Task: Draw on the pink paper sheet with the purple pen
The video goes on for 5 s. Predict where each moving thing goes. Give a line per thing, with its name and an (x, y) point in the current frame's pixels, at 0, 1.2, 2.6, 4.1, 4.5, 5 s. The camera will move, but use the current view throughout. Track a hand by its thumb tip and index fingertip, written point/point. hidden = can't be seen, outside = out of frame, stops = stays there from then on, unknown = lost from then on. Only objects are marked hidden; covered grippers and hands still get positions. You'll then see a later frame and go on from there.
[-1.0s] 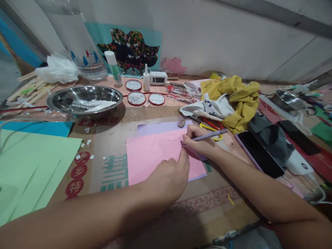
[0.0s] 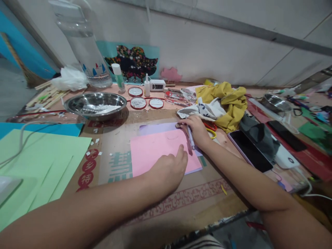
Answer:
purple pen: (190, 137) (194, 153) (190, 149) (203, 128) (205, 131) (201, 132)
right hand: (181, 125)/(177, 122) (181, 141)/(177, 144) (181, 136)/(179, 139) (194, 119)/(181, 125) (188, 126)/(186, 128) (182, 130)/(190, 132)

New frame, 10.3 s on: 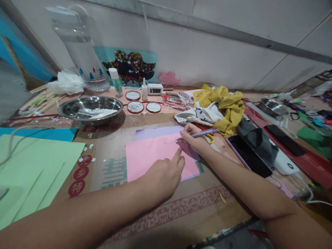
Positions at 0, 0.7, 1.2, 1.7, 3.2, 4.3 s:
purple pen: (199, 135) (202, 139) (193, 137) (194, 150) (188, 154) (192, 153)
right hand: (179, 131)/(186, 135) (186, 125)/(182, 128) (187, 126)/(187, 125) (180, 142)/(177, 141) (179, 140)/(177, 142) (179, 139)/(176, 139)

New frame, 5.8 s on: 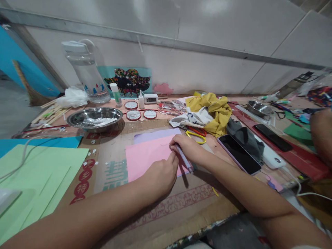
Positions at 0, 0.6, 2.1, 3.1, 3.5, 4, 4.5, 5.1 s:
purple pen: (183, 157) (186, 157) (190, 143) (195, 137) (190, 136) stops
right hand: (172, 145)/(170, 146) (171, 145)/(170, 146) (180, 128)/(177, 132) (175, 131)/(171, 139) (172, 135)/(179, 138) stops

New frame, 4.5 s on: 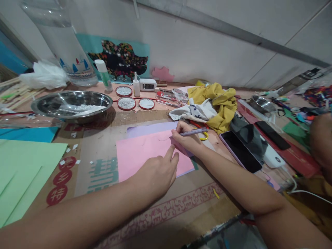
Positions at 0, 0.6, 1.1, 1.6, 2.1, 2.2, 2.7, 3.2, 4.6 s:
purple pen: (190, 133) (191, 132) (191, 133) (191, 133) (192, 132) (192, 132) (192, 132) (192, 132) (200, 129)
left hand: (174, 168)/(176, 157) (174, 168)/(176, 157) (174, 168)/(176, 156) (175, 168)/(176, 157) (175, 168)/(176, 155) (175, 168)/(176, 155) (175, 168)/(176, 155) (174, 168)/(177, 155) (155, 181)/(156, 168)
right hand: (172, 131)/(179, 134) (172, 129)/(179, 133) (173, 130)/(179, 133) (173, 131)/(179, 134) (174, 131)/(180, 135) (174, 131)/(180, 135) (174, 131)/(180, 135) (173, 133)/(179, 136) (179, 122)/(180, 127)

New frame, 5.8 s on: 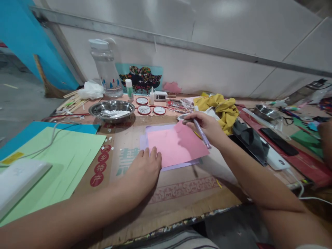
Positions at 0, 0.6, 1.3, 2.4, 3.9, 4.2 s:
purple pen: (202, 133) (166, 145) (164, 145) (173, 146) (170, 143) (173, 132)
left hand: (156, 164)/(158, 158) (159, 162)/(163, 150) (158, 162)/(163, 152) (157, 163)/(164, 153) (154, 166)/(159, 160) (159, 165)/(163, 154)
right hand: (186, 123)/(184, 120) (158, 142)/(155, 141) (157, 137)/(153, 139) (160, 141)/(157, 142) (156, 141)/(157, 141) (158, 130)/(165, 134)

